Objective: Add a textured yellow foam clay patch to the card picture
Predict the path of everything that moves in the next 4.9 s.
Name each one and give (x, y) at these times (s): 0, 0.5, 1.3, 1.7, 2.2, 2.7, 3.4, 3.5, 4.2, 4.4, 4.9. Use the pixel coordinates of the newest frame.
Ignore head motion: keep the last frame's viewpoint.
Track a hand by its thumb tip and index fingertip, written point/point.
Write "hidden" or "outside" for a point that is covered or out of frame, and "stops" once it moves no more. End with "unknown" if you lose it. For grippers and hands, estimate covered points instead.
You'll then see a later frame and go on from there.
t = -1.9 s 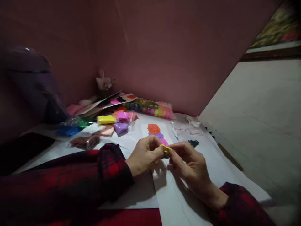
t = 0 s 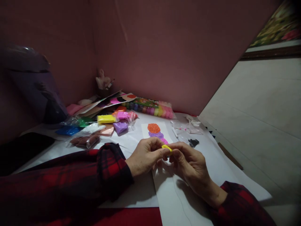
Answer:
left hand: (173, 149)/(167, 152) (170, 143)/(168, 152) (174, 149)/(169, 152) (172, 149)/(166, 153) (173, 151)/(169, 151) (173, 150)/(165, 153) (171, 154)/(167, 152) (171, 153)/(167, 152) (173, 152)/(165, 153) stops

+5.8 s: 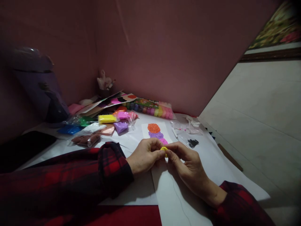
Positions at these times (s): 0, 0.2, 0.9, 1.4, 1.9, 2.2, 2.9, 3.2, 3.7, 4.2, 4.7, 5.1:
small yellow foam clay piece: (164, 149) (163, 150) (164, 148) (166, 149) (166, 148) (166, 147) (164, 147) (167, 143) (166, 148) (165, 146) (164, 145) (166, 148)
left hand: (171, 152)/(164, 152) (170, 152)/(164, 152) (169, 148)/(165, 150) (173, 149)/(165, 147) (171, 149)/(164, 145) (170, 150)/(167, 150) (171, 147)/(166, 149) (165, 142)/(163, 142) (171, 149)/(168, 149) (169, 145)/(164, 148) (169, 146)/(168, 147) (171, 153)/(166, 149)
right hand: (167, 152)/(163, 149) (167, 152)/(162, 150) (168, 151)/(165, 149) (169, 148)/(168, 149) (170, 150)/(165, 147) (166, 154)/(165, 146) (167, 153)/(165, 152) (172, 146)/(172, 145) (166, 154)/(166, 147) (169, 149)/(170, 150) (166, 153)/(167, 148) (167, 151)/(167, 149)

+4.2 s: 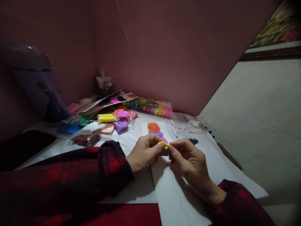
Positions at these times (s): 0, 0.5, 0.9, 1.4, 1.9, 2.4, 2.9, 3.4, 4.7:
left hand: (169, 143)/(164, 147) (169, 145)/(168, 146) (171, 151)/(166, 148) (170, 149)/(167, 148) (170, 147)/(166, 148) (169, 150)/(167, 149) (167, 144)/(165, 146) (169, 145)/(163, 146) (168, 149)/(169, 148)
right hand: (169, 148)/(170, 149) (166, 152)/(166, 146) (167, 150)/(166, 148) (166, 151)/(167, 147) (167, 150)/(166, 149) (168, 149)/(167, 150) (169, 148)/(168, 148) (169, 148)/(167, 148) (165, 153)/(165, 148)

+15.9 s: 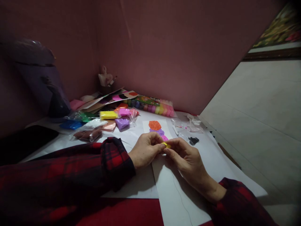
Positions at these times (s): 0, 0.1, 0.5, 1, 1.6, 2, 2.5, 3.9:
left hand: (167, 145)/(164, 145) (167, 143)/(163, 144) (168, 142)/(165, 143) (168, 143)/(166, 146) (170, 142)/(169, 141) (173, 145)/(166, 147) (173, 146)/(168, 145) (169, 143)/(165, 147)
right hand: (166, 149)/(165, 146) (166, 148)/(165, 146) (172, 143)/(171, 141) (168, 147)/(166, 143) (171, 143)/(170, 142) (166, 150)/(167, 145) (168, 146)/(168, 145) (166, 150)/(168, 142)

